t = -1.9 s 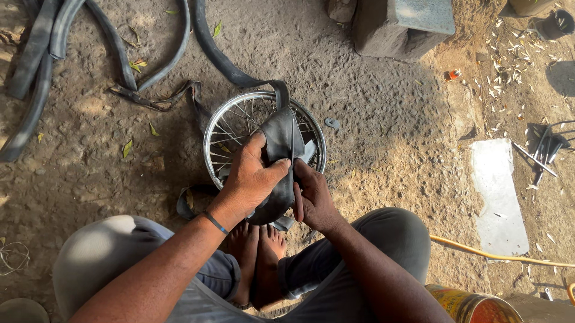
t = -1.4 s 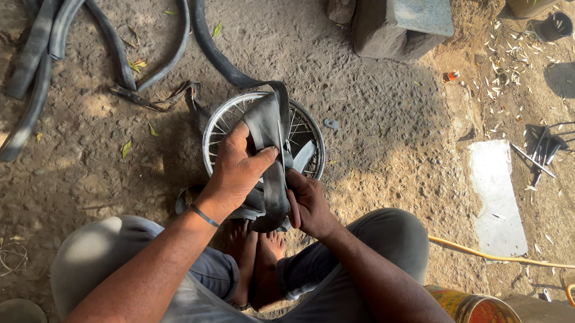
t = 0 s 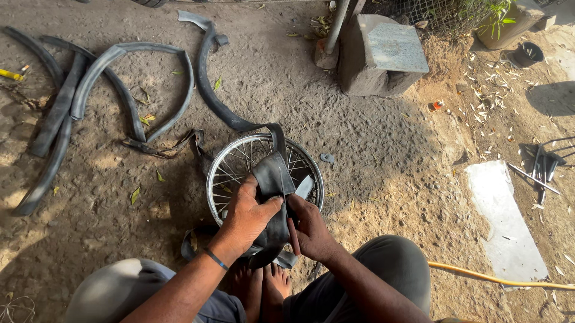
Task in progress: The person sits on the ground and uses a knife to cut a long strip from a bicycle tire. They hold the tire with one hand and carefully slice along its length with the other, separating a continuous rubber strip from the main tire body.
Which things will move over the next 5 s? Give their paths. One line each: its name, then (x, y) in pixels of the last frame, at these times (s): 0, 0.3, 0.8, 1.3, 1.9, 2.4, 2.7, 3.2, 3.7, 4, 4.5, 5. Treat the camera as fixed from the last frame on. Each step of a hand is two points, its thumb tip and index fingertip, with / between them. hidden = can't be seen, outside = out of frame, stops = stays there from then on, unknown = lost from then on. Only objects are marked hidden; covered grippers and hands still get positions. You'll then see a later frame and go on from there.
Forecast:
red-handled scissors: (288, 214) (280, 216) (282, 217) (287, 213) (275, 220) (281, 224) (280, 224) (280, 223) (285, 214) (284, 214) (288, 217) (287, 219)
black rubber inner tube: (273, 179) (264, 176) (267, 179) (271, 178) (260, 187) (266, 189) (264, 188) (265, 184) (270, 179) (269, 175) (272, 177) (273, 184)
left hand: (279, 199)/(277, 181) (270, 190)/(269, 175) (274, 195)/(274, 176) (278, 197)/(276, 181) (264, 200)/(262, 181) (269, 204)/(269, 186) (264, 196)/(264, 185) (269, 198)/(268, 180) (278, 196)/(277, 178) (275, 191)/(274, 175) (278, 195)/(279, 173) (279, 202)/(280, 184)
right hand: (282, 219)/(278, 212) (276, 221)/(277, 218) (278, 221)/(278, 223) (282, 220)/(282, 218) (284, 232)/(284, 224) (284, 229)/(285, 222) (281, 230)/(283, 229) (283, 230)/(282, 222) (280, 219)/(282, 217) (280, 222)/(283, 222) (282, 221)/(284, 221) (286, 223)/(287, 222)

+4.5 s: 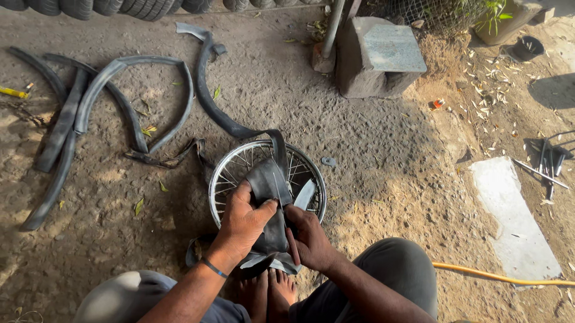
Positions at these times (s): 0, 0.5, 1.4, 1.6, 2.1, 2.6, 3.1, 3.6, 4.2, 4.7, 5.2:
left hand: (275, 202)/(275, 180) (277, 208)/(277, 191) (271, 205)/(270, 189) (274, 204)/(270, 192) (278, 198)/(274, 182) (272, 196)/(269, 182) (275, 199)/(271, 183) (273, 197)/(270, 181) (275, 203)/(274, 182) (279, 206)/(275, 176) (276, 200)/(271, 200)
right hand: (280, 228)/(282, 227) (284, 229)/(286, 228) (278, 232)/(271, 230) (279, 231)/(273, 229) (279, 220)/(276, 206) (281, 228)/(273, 224) (288, 228)/(278, 215) (284, 226)/(279, 227) (284, 229)/(277, 227) (288, 228)/(282, 215) (283, 225)/(287, 225)

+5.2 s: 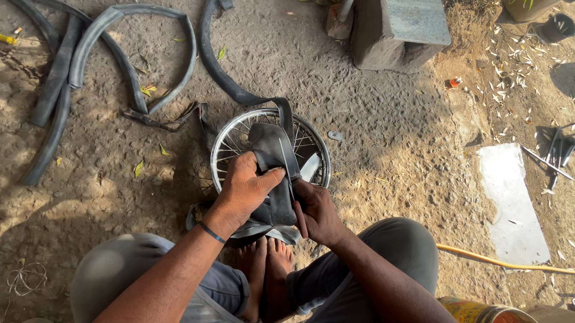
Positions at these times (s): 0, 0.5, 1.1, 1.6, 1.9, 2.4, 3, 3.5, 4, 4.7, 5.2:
black rubber inner tube: (273, 151) (276, 146) (268, 152) (282, 154) (277, 148) (285, 147) (281, 144) (283, 152) (282, 156) (286, 154) (283, 159)
left hand: (283, 172)/(277, 171) (282, 172)/(284, 173) (271, 174)/(274, 175) (289, 176)/(292, 180) (284, 170)/(285, 175) (290, 170)/(289, 176) (287, 166)/(287, 167) (291, 173)/(287, 180) (286, 169)/(285, 177) (289, 172)/(287, 181) (285, 170)/(288, 172)
right hand: (288, 199)/(291, 199) (294, 201)/(294, 192) (297, 211)/(297, 196) (297, 201)/(298, 198) (298, 199)/(294, 200) (298, 197)/(296, 191) (293, 197)/(298, 192) (297, 196)/(298, 192) (295, 199)/(301, 197) (297, 198)/(290, 187) (292, 204)/(299, 201)

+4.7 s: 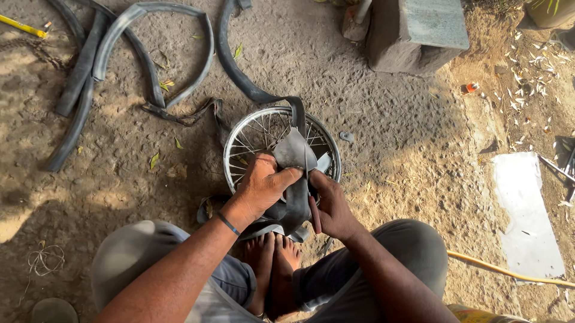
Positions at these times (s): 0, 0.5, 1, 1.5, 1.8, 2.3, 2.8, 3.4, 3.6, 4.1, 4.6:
red-handled scissors: (309, 190) (304, 198) (307, 196) (305, 198) (306, 196) (302, 199) (304, 196) (304, 201) (305, 191) (308, 186) (322, 181)
black rubber inner tube: (296, 154) (292, 159) (297, 163) (295, 163) (296, 162) (297, 162) (296, 162) (294, 169) (295, 166) (297, 165) (304, 148)
left hand: (298, 172)/(295, 181) (293, 171)/(296, 172) (297, 176)/(300, 173) (297, 175)/(293, 176) (299, 176)/(299, 177) (294, 172)/(294, 175) (294, 176)/(296, 175) (300, 180)/(309, 175) (298, 172)/(306, 173) (300, 173)/(304, 176) (295, 160)/(301, 156)
right hand: (305, 198)/(298, 187) (299, 204)/(306, 201) (308, 202)/(307, 188) (299, 202)/(307, 200) (299, 200)/(305, 198) (299, 203)/(301, 194) (302, 202)/(301, 192) (304, 202)/(308, 182) (303, 194)/(305, 192) (301, 194)/(299, 188) (302, 199)/(313, 173)

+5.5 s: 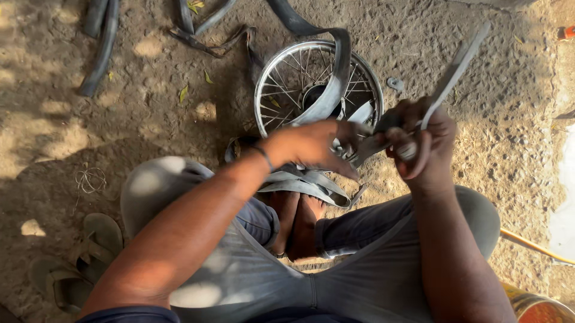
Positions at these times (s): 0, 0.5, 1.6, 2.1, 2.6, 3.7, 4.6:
red-handled scissors: (429, 112) (476, 124) (396, 111) (422, 126) (392, 116) (385, 85) (341, 118)
long narrow rubber strip: (367, 148) (370, 82) (214, 110) hidden hidden (118, 162) (118, 162)
left hand: (340, 173)/(353, 132) (280, 76)/(274, 73) (185, 93)/(177, 80) unknown
right hand: (403, 128)/(413, 133) (460, 126)/(467, 120) (383, 122)/(377, 109) (401, 101)/(396, 102) (379, 107)/(380, 112) (366, 86)/(371, 90) (338, 125)/(333, 112)

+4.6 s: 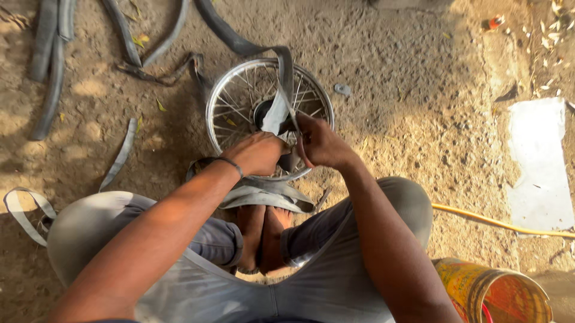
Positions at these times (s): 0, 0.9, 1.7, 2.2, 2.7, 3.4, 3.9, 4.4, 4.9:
red-handled scissors: (297, 133) (330, 108) (295, 141) (301, 136) (289, 141) (267, 145) (279, 143) (284, 142) (290, 141)
black rubber inner tube: (277, 117) (301, 111) (229, 62) (202, 52) (240, 69) (233, 80) (261, 90) (263, 92) (267, 103)
left hand: (265, 161)/(274, 157) (298, 155)/(301, 150) (239, 83)/(231, 49) (219, 74)/(197, 38) (252, 95)/(239, 55) (251, 112)/(243, 82) (267, 117)/(258, 80) (275, 120)/(268, 83) (271, 118)/(272, 102)
right hand: (295, 140)/(288, 127) (307, 116)/(308, 95) (282, 149)/(283, 144) (287, 157)/(284, 141) (280, 160)/(272, 146) (279, 153)/(273, 144) (271, 159)/(270, 145) (281, 150)/(276, 140) (275, 153)/(284, 152)

